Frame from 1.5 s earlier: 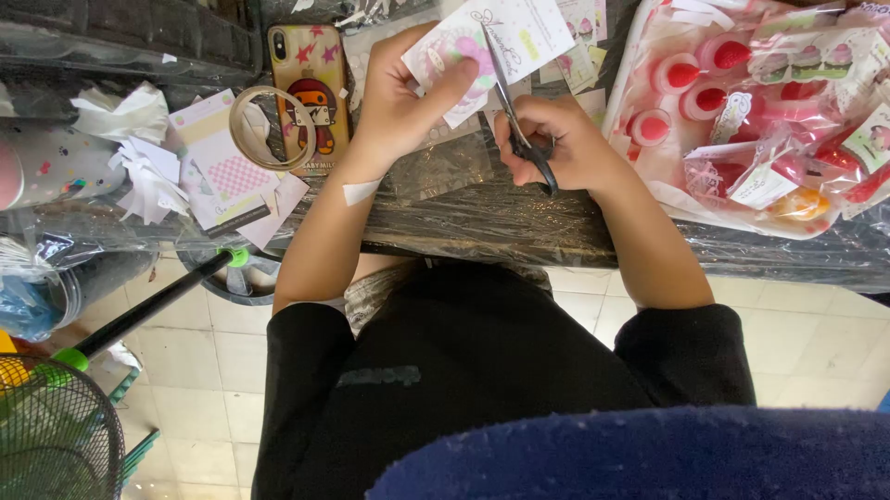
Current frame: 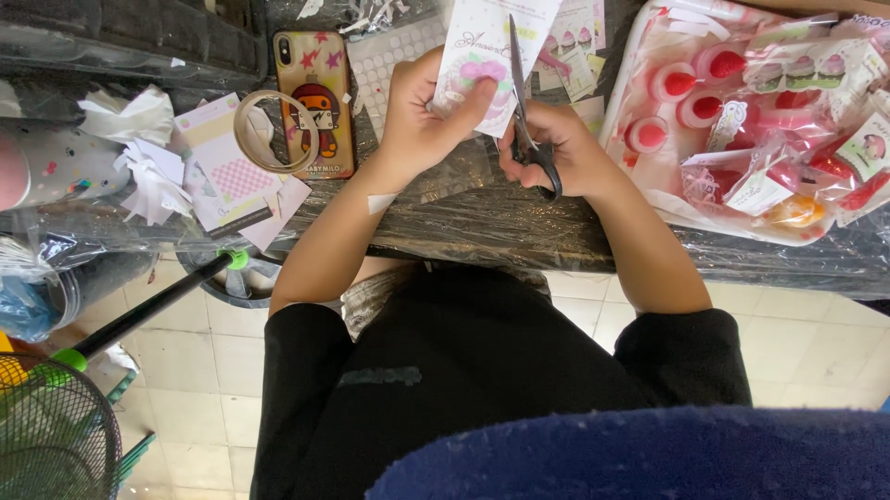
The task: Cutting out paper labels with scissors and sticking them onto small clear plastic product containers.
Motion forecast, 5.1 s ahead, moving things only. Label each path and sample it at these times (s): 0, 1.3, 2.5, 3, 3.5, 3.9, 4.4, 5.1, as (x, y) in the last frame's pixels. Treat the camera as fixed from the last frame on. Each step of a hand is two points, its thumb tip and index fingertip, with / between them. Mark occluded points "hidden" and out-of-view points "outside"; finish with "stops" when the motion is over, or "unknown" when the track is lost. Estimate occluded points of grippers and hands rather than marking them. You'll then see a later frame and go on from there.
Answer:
left hand: (489, 86)/(495, 74) (489, 89)/(494, 78) (487, 85)/(491, 70) (474, 74)/(480, 55) (474, 77)/(481, 49) (473, 76)/(482, 50) (471, 75)/(481, 58) (474, 74)/(485, 61)

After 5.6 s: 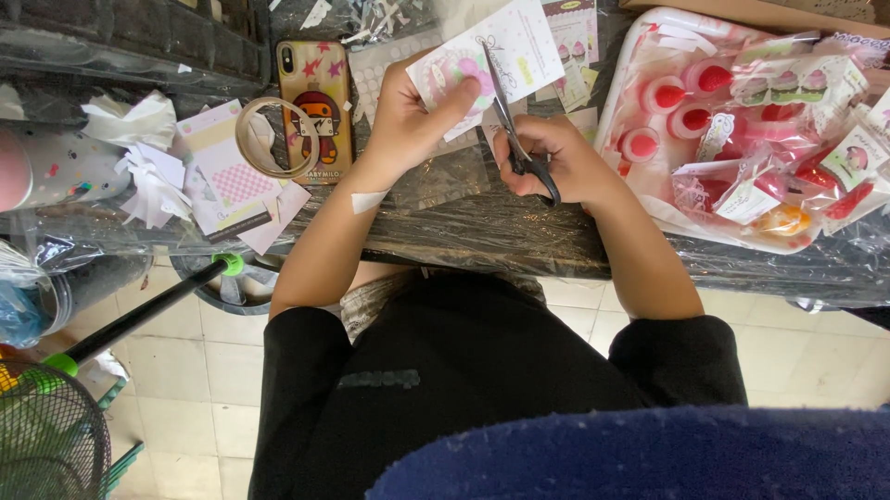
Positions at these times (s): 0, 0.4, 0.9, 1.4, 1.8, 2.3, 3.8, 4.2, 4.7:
left hand: (473, 86)/(481, 79) (472, 88)/(480, 83) (470, 86)/(475, 80) (471, 89)/(477, 85) (478, 94)/(484, 87) (480, 94)/(487, 84) (484, 96)/(489, 89) (490, 98)/(495, 91) (483, 99)/(488, 89)

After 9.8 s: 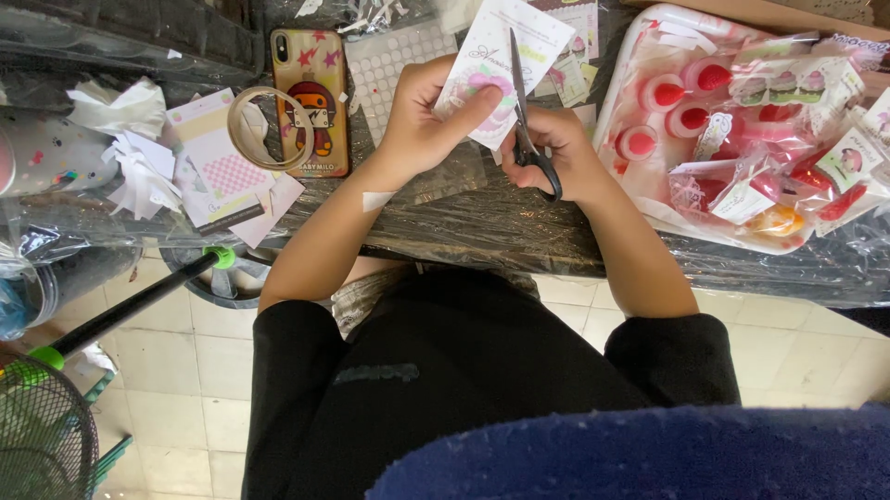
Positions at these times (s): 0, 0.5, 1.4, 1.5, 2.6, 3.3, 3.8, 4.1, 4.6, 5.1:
left hand: (493, 98)/(501, 86) (482, 84)/(492, 80) (483, 83)/(495, 88) (484, 83)/(496, 84) (484, 84)/(500, 86) (484, 88)/(495, 85) (486, 92)/(491, 85) stops
right hand: (518, 185)/(510, 155) (519, 185)/(511, 155) (528, 190)/(510, 157) (527, 190)/(497, 142) (527, 188)/(499, 143) (528, 198)/(506, 156) (538, 195)/(505, 155) (541, 198)/(501, 150) (534, 203)/(515, 164) (533, 200)/(515, 165)

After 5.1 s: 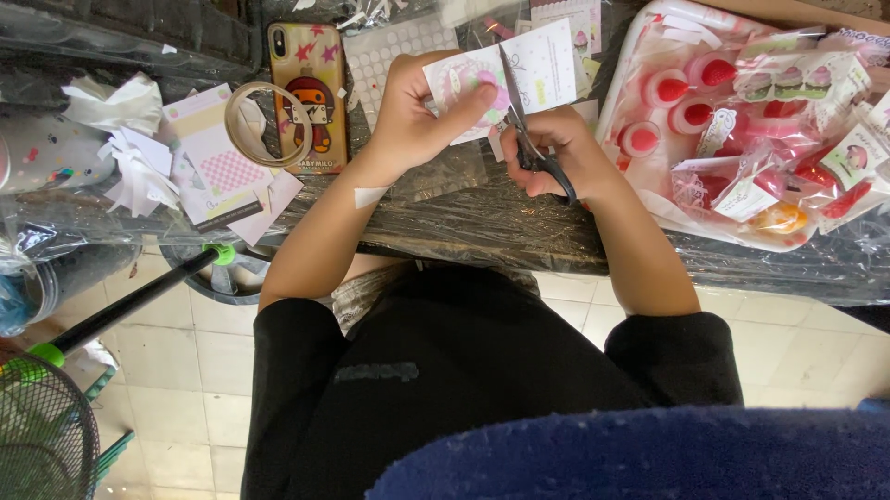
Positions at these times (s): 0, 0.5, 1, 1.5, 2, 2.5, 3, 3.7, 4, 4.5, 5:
black-handled scissors: (523, 128) (525, 126) (526, 125) (529, 117) (514, 109) (507, 92) (512, 94) (500, 92) stops
white paper label with pink cake print: (501, 81) (504, 77) (505, 77) (512, 74) (488, 60) (481, 42) (485, 45) (469, 45) (470, 45) (466, 47) (462, 49)
left hand: (489, 93)/(491, 94) (493, 96)/(492, 95) (494, 94)/(493, 93) (503, 104)/(509, 91) (485, 90)/(490, 78) (472, 69)/(479, 60) (478, 72)/(483, 62) (463, 71)/(466, 68) (463, 73)/(465, 69) (458, 74)/(461, 69) (454, 75)/(452, 73)
right hand: (533, 197)/(514, 162) (538, 195)/(510, 155) (535, 195)/(510, 153) (541, 185)/(501, 147) (523, 175)/(500, 147) (523, 156)/(499, 128) (529, 159)/(506, 134) (517, 159)/(496, 131) (513, 161)/(497, 130) (512, 161)/(495, 131) (502, 162)/(493, 132)

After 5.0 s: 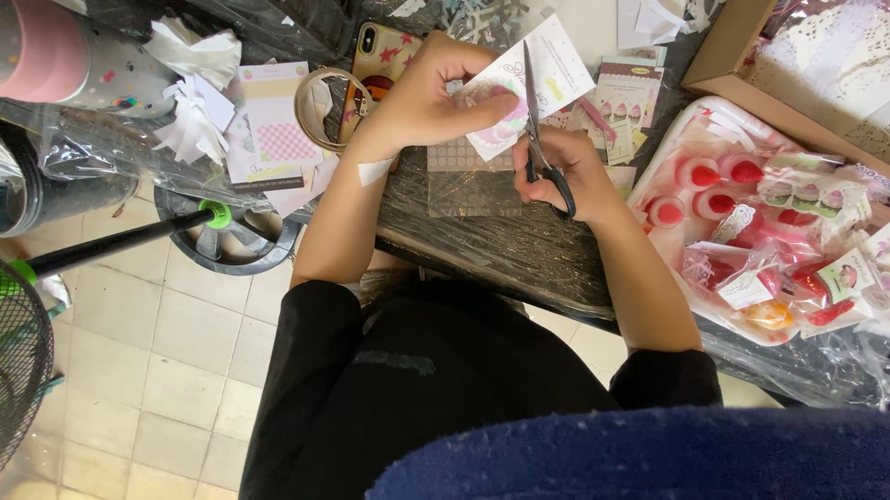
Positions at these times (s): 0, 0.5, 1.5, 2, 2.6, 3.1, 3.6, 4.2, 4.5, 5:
white paper label with pink cake print: (523, 86) (507, 92) (502, 96) (503, 96) (503, 100) (504, 101) (512, 109) (523, 99) (537, 91) (534, 91)
left hand: (510, 105)/(507, 103) (493, 107)/(482, 102) (493, 103)/(486, 98) (493, 103)/(483, 100) (492, 107)/(479, 103) (492, 104)/(479, 103) (500, 115)/(471, 113) (515, 112)/(506, 111) (528, 108)/(515, 108) (526, 105)/(513, 107)
right hand: (529, 192)/(521, 167) (523, 195)/(514, 169) (522, 198)/(516, 173) (525, 199)/(518, 172) (525, 203)/(516, 175) (525, 203)/(517, 177) (526, 207)/(516, 176) (545, 201)/(523, 175) stops

